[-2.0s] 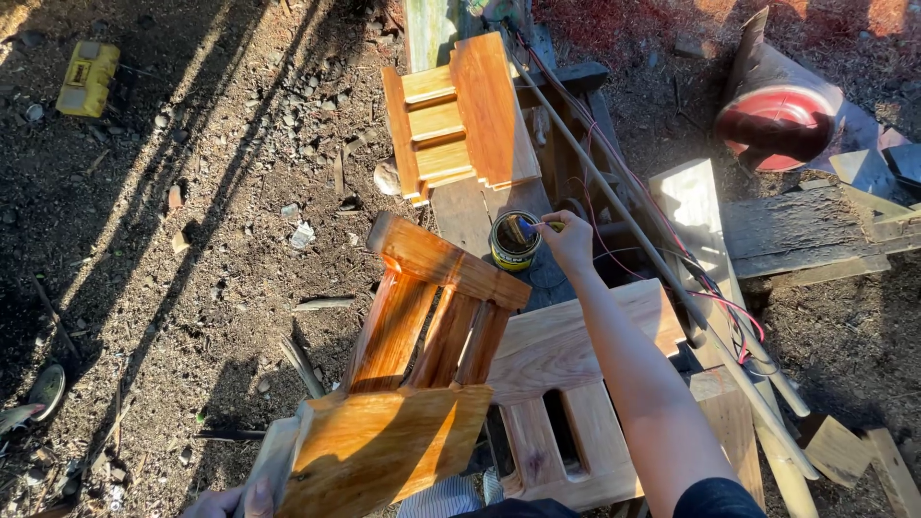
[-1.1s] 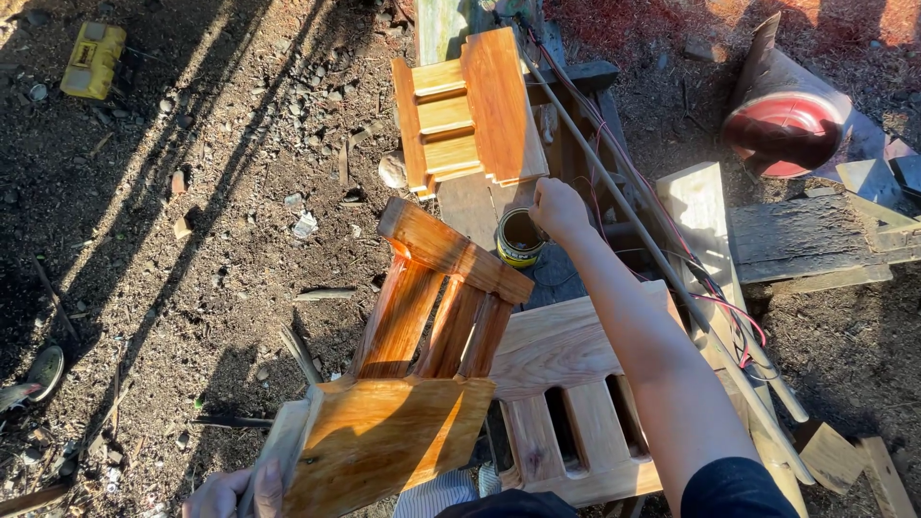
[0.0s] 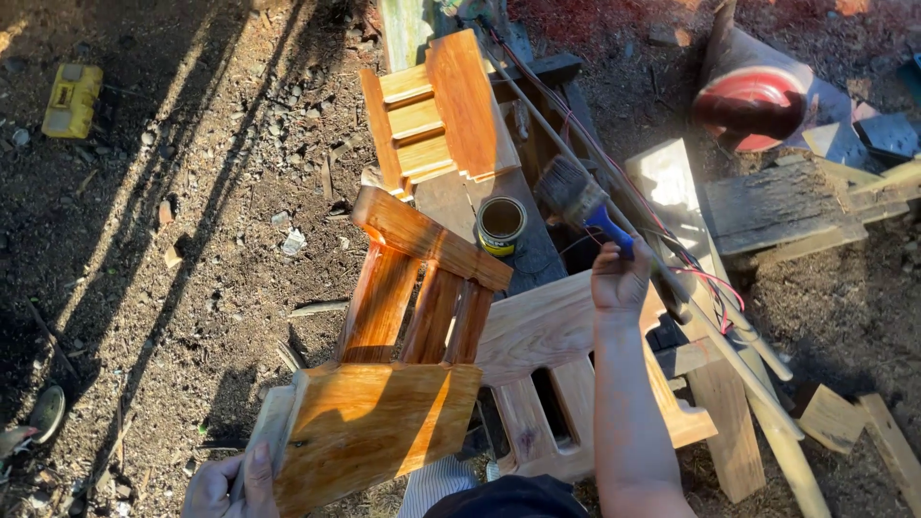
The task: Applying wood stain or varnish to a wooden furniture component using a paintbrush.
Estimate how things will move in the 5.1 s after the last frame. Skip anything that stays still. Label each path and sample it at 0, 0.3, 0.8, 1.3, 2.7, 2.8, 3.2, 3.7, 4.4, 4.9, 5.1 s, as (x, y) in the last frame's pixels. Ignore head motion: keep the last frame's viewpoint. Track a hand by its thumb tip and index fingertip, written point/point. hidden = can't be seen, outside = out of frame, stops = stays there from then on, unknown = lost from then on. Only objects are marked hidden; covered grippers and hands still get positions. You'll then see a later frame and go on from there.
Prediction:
blue-handled paintbrush: (590, 211) (518, 236) (478, 239) (498, 249) (554, 299) (551, 296) (540, 279) (540, 273) (560, 290) (507, 262) (527, 285)
left hand: (260, 444)/(264, 462) (265, 441)/(260, 469) (273, 454)/(268, 480) (280, 451)/(271, 473) (252, 447)/(241, 471) (249, 449)/(244, 477) (244, 464)/(238, 489) (262, 470)/(252, 495) (265, 468)/(255, 490) (269, 459)/(262, 483) (268, 454)/(261, 478)
right hand: (638, 241)/(632, 237) (584, 245)/(574, 245) (543, 258)/(537, 256) (550, 270)/(545, 269) (588, 304)/(586, 303) (580, 297)/(579, 295) (578, 284)/(578, 283) (575, 269)/(576, 268) (582, 287)/(583, 288) (545, 261)/(548, 261) (584, 286)/(588, 280)

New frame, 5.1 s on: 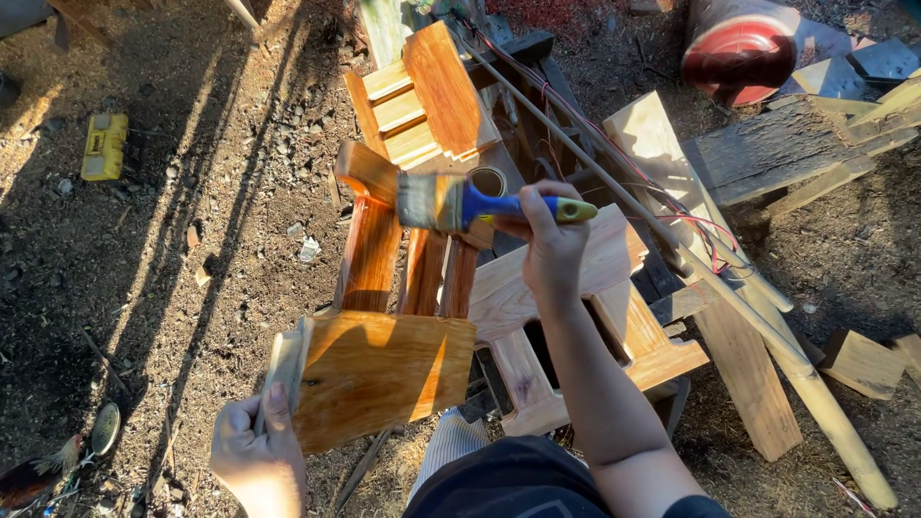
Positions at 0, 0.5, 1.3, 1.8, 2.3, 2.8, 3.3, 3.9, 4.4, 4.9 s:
varnished slatted wooden panel: (391, 305) (400, 297) (398, 296) (403, 296) (420, 310) (421, 308) (424, 307) (418, 299) stops
blue-handled paintbrush: (482, 206) (458, 267) (430, 299) (465, 258) (421, 203) (433, 179) (437, 178) (427, 170) (410, 210) (445, 232)
left hand: (276, 388)/(275, 414) (282, 372)/(279, 405) (285, 373)/(283, 401) (294, 377)/(296, 404) (338, 365)/(331, 390) (359, 371)/(342, 391) (355, 364)/(342, 384) (361, 356)/(344, 374) stops
right hand: (532, 196)/(537, 192) (507, 256)/(509, 245) (459, 329)/(471, 314) (506, 255)/(512, 244) (411, 148)/(420, 132) (405, 138)/(417, 118) (414, 155)/(428, 141) (404, 180)/(415, 160) (386, 223)/(397, 205) (437, 224)/(445, 212)

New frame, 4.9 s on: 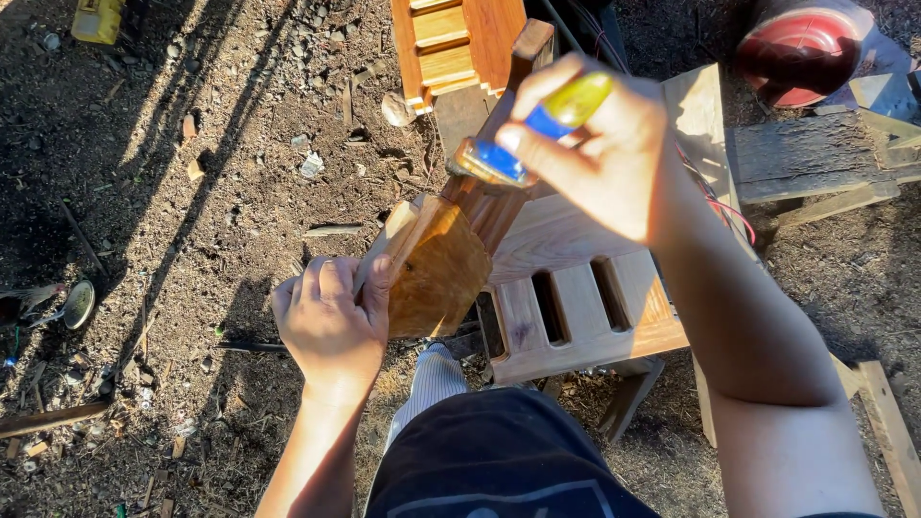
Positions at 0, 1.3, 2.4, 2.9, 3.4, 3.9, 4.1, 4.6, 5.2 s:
varnished slatted wooden panel: (456, 216) (457, 206) (437, 203) (423, 201) (416, 206) (413, 207) (418, 207) (388, 206) (373, 208)
blue-handled paintbrush: (518, 144) (547, 195) (529, 205) (520, 193) (526, 157) (503, 235) (552, 204) (509, 217) (499, 194)
left hand: (381, 259)/(357, 274) (384, 268)/(361, 278) (336, 257)/(318, 286) (311, 256)/(296, 289) (290, 263)/(281, 292) (282, 261)/(275, 291) (287, 260)/(279, 289) (245, 253)/(240, 286) (227, 257)/(228, 289)
right hand: (511, 133)/(527, 119) (541, 235)/(543, 224) (557, 236)/(562, 232) (553, 228)/(565, 219) (552, 190)/(567, 178) (546, 255)/(552, 243) (577, 229)/(589, 220) (537, 237)/(546, 228) (525, 210)/(532, 201)

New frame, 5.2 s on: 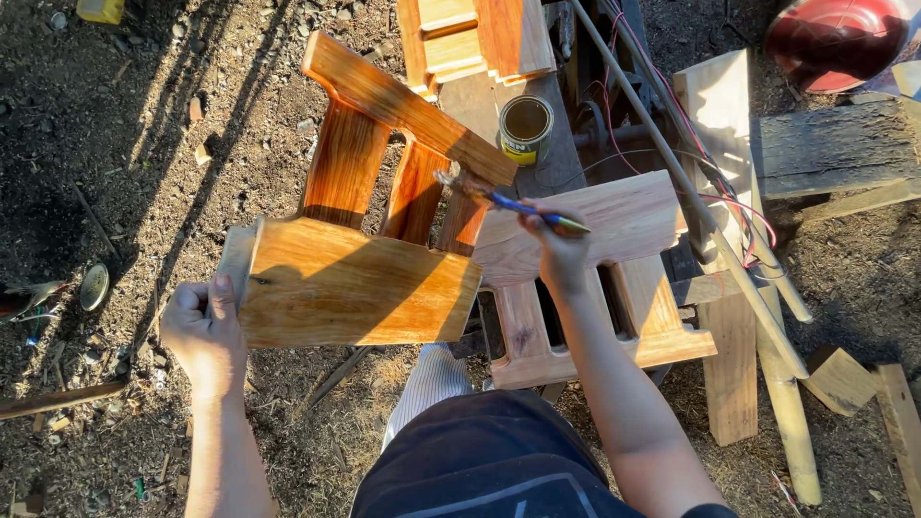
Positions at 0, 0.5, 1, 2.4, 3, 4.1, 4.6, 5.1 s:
varnished slatted wooden panel: (371, 219) (381, 218) (398, 219) (390, 204) (379, 205) stops
blue-handled paintbrush: (504, 201) (463, 227) (482, 197) (504, 218) (511, 252) (545, 200) (529, 216) (514, 205)
left hand: (221, 276)/(224, 306) (225, 286)/(231, 310) (252, 300)/(249, 322) (238, 248)/(235, 283) (228, 245)/(227, 275) (216, 241)/(224, 273) (221, 238)/(224, 270) (225, 243)/(226, 276)
right hand: (531, 219)/(539, 209) (489, 229)/(495, 216) (499, 178)/(506, 168) (516, 243)/(526, 238) (545, 255)/(549, 247) (562, 210)/(568, 205) (547, 229)/(559, 223) (525, 223)/(535, 216)

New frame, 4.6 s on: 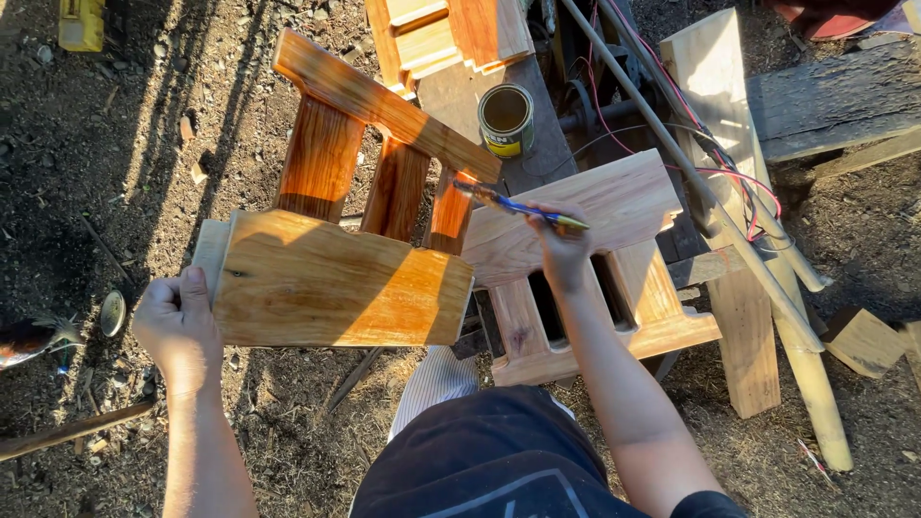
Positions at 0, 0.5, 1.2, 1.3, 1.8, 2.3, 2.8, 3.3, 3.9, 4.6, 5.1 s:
varnished slatted wooden panel: (353, 213) (352, 211) (350, 216) (348, 216) (355, 215) (372, 203) (382, 205) (387, 196) (406, 212) (430, 219) (435, 200)
blue-handled paintbrush: (511, 206) (493, 196) (491, 236) (497, 247) (488, 262) (521, 240) (529, 240) (569, 256) (518, 218) (562, 219) (626, 332)
left hand: (192, 267)/(201, 298) (194, 273)/(202, 304) (194, 276)/(207, 306) (192, 278)/(204, 309) (194, 268)/(205, 302) (213, 241)/(217, 279) (223, 236)/(224, 272) (235, 242)/(242, 275) (280, 263)/(267, 275) (330, 273)/(309, 275) (342, 258)/(327, 250)
right hand: (531, 217)/(542, 210) (507, 214)/(515, 206) (506, 248)/(514, 241) (520, 252)/(527, 242) (510, 267)/(516, 260) (550, 234)/(552, 224) (557, 230)/(560, 225) (617, 246)/(609, 245) (589, 198)/(589, 191) (635, 194)/(640, 187) (624, 297)/(624, 301)

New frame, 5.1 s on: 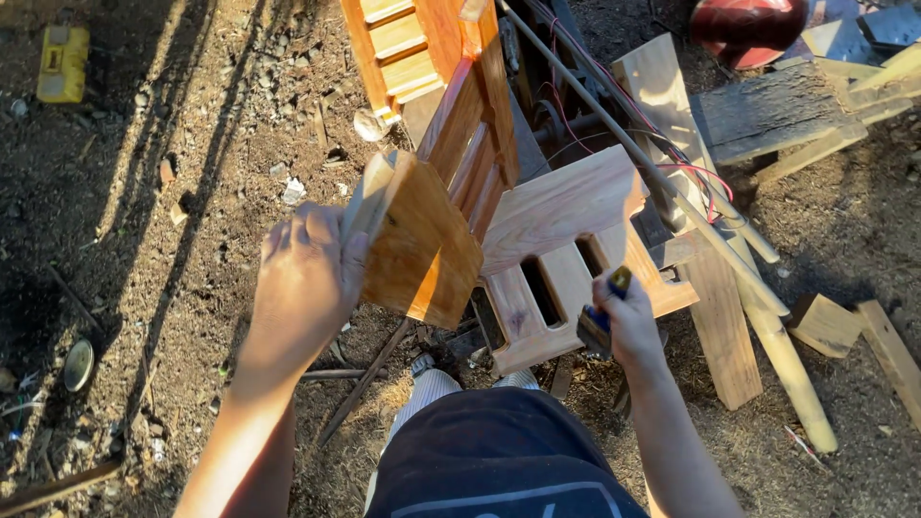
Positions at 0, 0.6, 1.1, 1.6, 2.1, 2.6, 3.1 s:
varnished slatted wooden panel: (436, 180) (435, 176) (453, 192) (443, 183) (438, 190) stops
blue-handled paintbrush: (604, 314) (585, 321) (585, 310) (537, 326) (520, 356) (555, 355) (542, 346)
left hand: (354, 231)/(339, 228) (412, 243)/(435, 189) (448, 264)/(438, 254) (412, 278)/(405, 265) (395, 287)/(385, 279) (399, 298)/(390, 288) (406, 294)/(396, 284)
right hand: (600, 281)/(600, 286) (673, 325)/(629, 314) (643, 318)/(633, 318) (592, 332)/(592, 333) (568, 354)/(572, 357) (600, 359)/(597, 367) (587, 346)/(584, 351)

